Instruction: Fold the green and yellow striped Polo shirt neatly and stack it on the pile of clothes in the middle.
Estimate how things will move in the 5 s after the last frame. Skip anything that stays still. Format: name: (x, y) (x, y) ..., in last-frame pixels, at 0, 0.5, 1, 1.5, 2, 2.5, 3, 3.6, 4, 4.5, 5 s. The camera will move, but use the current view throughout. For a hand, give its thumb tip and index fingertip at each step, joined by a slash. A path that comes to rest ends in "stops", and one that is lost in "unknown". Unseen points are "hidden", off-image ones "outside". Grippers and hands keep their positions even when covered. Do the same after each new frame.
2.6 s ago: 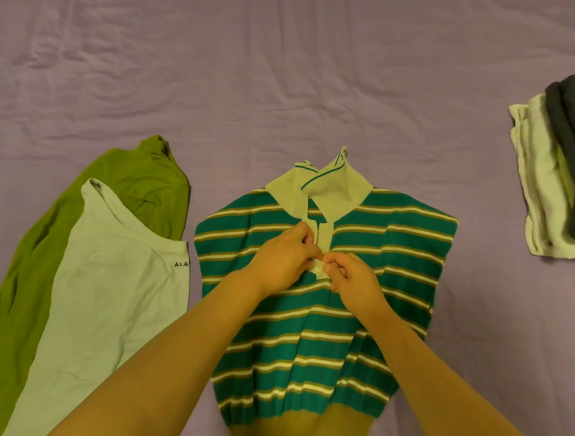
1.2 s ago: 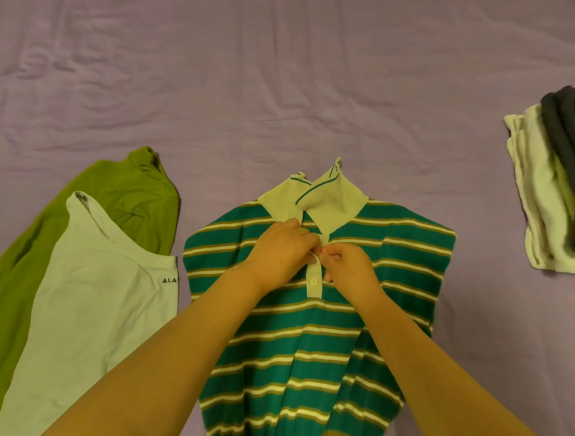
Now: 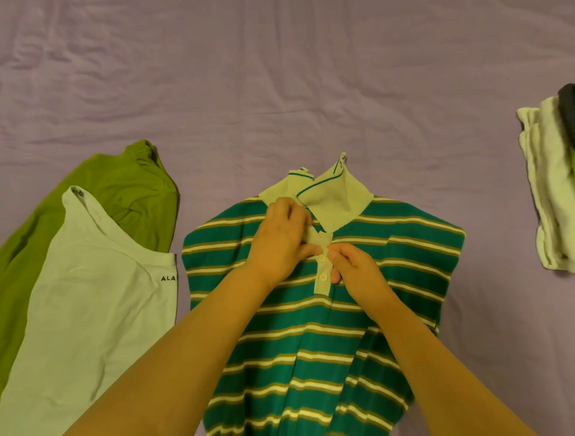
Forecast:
green and yellow striped polo shirt: (316, 324) (322, 325) (327, 311) (325, 323) (320, 327) (323, 319) (324, 316) (322, 315) stops
left hand: (320, 245)/(308, 220) (321, 260)/(319, 250) (301, 175)/(291, 180) (279, 194)/(282, 193) (258, 196)/(263, 196) (262, 257)/(263, 215) (286, 209)/(277, 199) (303, 221)/(284, 199) (318, 188)/(319, 180) (299, 170)/(300, 172) (375, 195)/(351, 215)
right hand: (330, 248)/(321, 249) (332, 247)/(340, 240) (339, 168)/(338, 174) (346, 215)/(352, 182) (292, 197)/(290, 194) (307, 177)/(304, 173) (306, 181)/(308, 168) (335, 215)/(338, 214) (372, 182)/(364, 184) (378, 198)/(373, 198) (377, 207)/(386, 192)

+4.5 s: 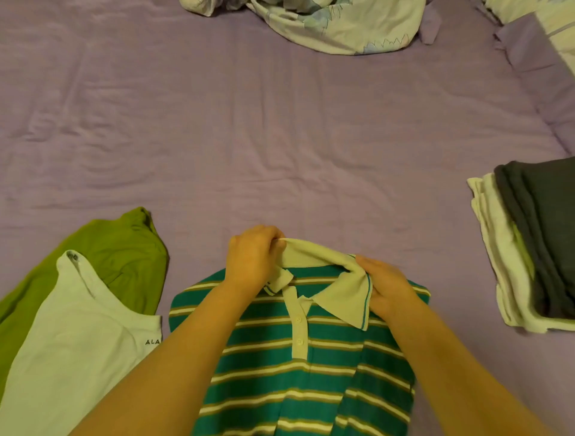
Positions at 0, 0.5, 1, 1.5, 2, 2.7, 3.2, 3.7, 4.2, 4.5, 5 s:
green and yellow striped polo shirt: (303, 376) (302, 373) (299, 378) (296, 377) (296, 379) (288, 384) (282, 372) (292, 381) (294, 394) (294, 411) (302, 427)
left hand: (279, 235)/(280, 236) (347, 258)/(326, 277) (285, 251)/(293, 248) (270, 261)/(273, 259) (230, 251)/(242, 235) (216, 294)/(213, 263) (360, 352)/(362, 310) (372, 372)/(364, 325) outside outside outside
right hand: (351, 259)/(347, 258) (350, 268)/(358, 254) (335, 271)/(333, 260) (278, 277)/(274, 268) (308, 276)/(297, 274) (308, 291)/(306, 272) (391, 299)/(406, 277) (393, 323)/(430, 296) outside outside outside

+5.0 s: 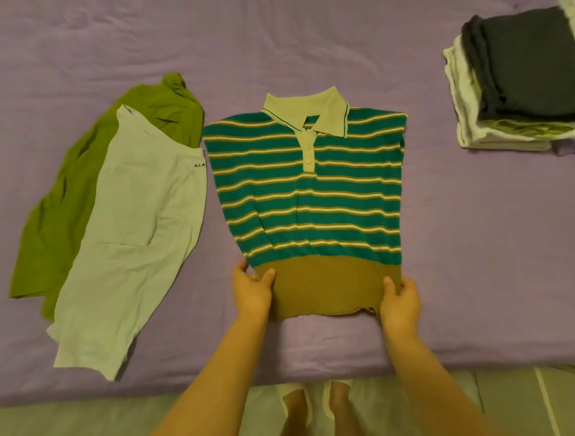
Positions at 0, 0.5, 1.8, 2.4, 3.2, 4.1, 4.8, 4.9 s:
green and yellow striped polo shirt: (313, 205) (312, 216) (318, 149) (311, 151) (285, 127) (254, 151) (310, 138) (346, 120)
left hand: (272, 269)/(257, 266) (256, 289)/(251, 310) (266, 118)/(256, 119) (322, 130)/(322, 125) (306, 83)/(324, 102) (224, 139)/(198, 148) (258, 116)/(273, 129) (298, 99)/(308, 112)
right hand: (389, 277)/(390, 281) (389, 290)/(384, 301) (363, 110)/(362, 114) (377, 129)/(375, 116) (315, 135)/(332, 92) (275, 140)/(284, 121) (330, 122)/(327, 124) (370, 102)/(363, 105)

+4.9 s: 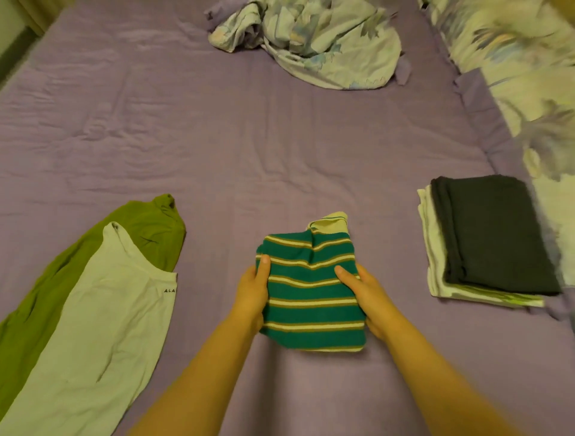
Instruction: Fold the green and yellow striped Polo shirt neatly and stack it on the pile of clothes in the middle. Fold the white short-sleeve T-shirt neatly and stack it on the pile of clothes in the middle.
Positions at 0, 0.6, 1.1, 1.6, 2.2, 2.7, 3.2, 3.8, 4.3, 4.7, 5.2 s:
green and yellow striped polo shirt: (309, 286) (550, 226) (517, 234) (513, 238) stops
white short-sleeve T-shirt: (94, 337) (94, 337) (94, 337) (94, 337) (94, 337) (94, 337) (94, 337) (94, 337) (142, 328) (58, 323) outside
left hand: (267, 255)/(278, 263) (486, 189)/(483, 193) (459, 235)/(431, 228) (432, 306)/(407, 290) outside outside outside (82, 289)/(92, 283) (112, 282)/(109, 279) (5, 243)/outside outside
right hand: (336, 266)/(332, 262) outside (529, 254)/(546, 232) (478, 309)/(469, 283) outside outside (41, 407)/(67, 385) (129, 277)/(138, 277) (131, 263)/(145, 258) (59, 237)/(59, 234) outside

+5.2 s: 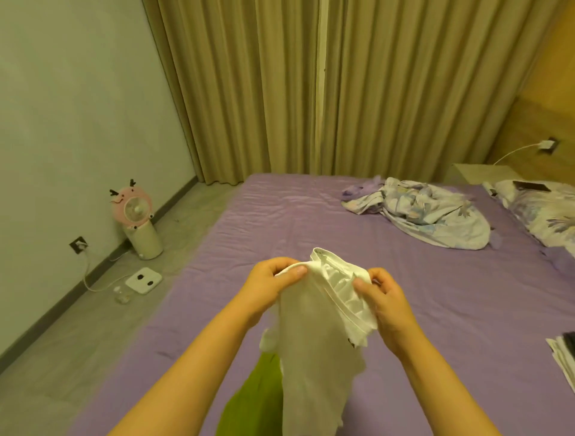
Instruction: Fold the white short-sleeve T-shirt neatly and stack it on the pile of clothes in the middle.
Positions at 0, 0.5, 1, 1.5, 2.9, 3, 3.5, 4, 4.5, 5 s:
white short-sleeve T-shirt: (319, 346) (294, 328) (272, 418) outside outside outside outside outside outside outside
left hand: (304, 268)/(308, 272) (251, 213)/(250, 227) (215, 234)/(220, 245) (144, 253)/(144, 272) (438, 270)/(429, 310) outside outside outside outside outside
right hand: (350, 282)/(358, 287) (417, 245)/(422, 233) (434, 255)/(434, 259) (416, 281)/(423, 316) outside outside outside outside outside outside

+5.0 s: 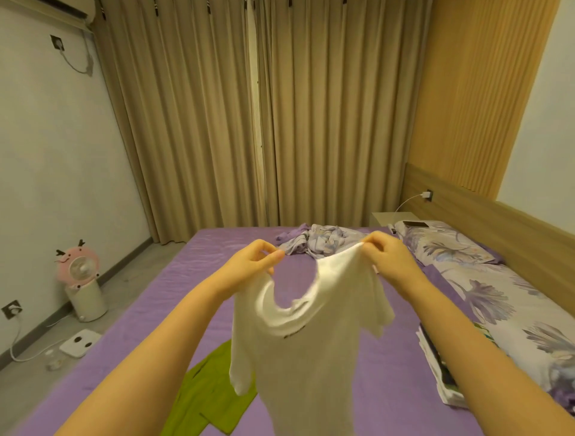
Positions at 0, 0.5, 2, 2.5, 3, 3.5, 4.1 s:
white short-sleeve T-shirt: (305, 351) (320, 351) (327, 422) (331, 395) (330, 400) (333, 382) (334, 386)
left hand: (284, 251)/(280, 256) (251, 266)/(243, 278) (294, 359)/(296, 365) (306, 337)/(304, 326) (347, 365)/(340, 353) (371, 361)/(368, 347) (363, 375)/(357, 359)
right hand: (364, 247)/(357, 251) (389, 258)/(383, 256) (374, 365)/(377, 373) (365, 331)/(367, 323) (376, 364)/(390, 364) (405, 358)/(402, 364) (375, 355)/(382, 346)

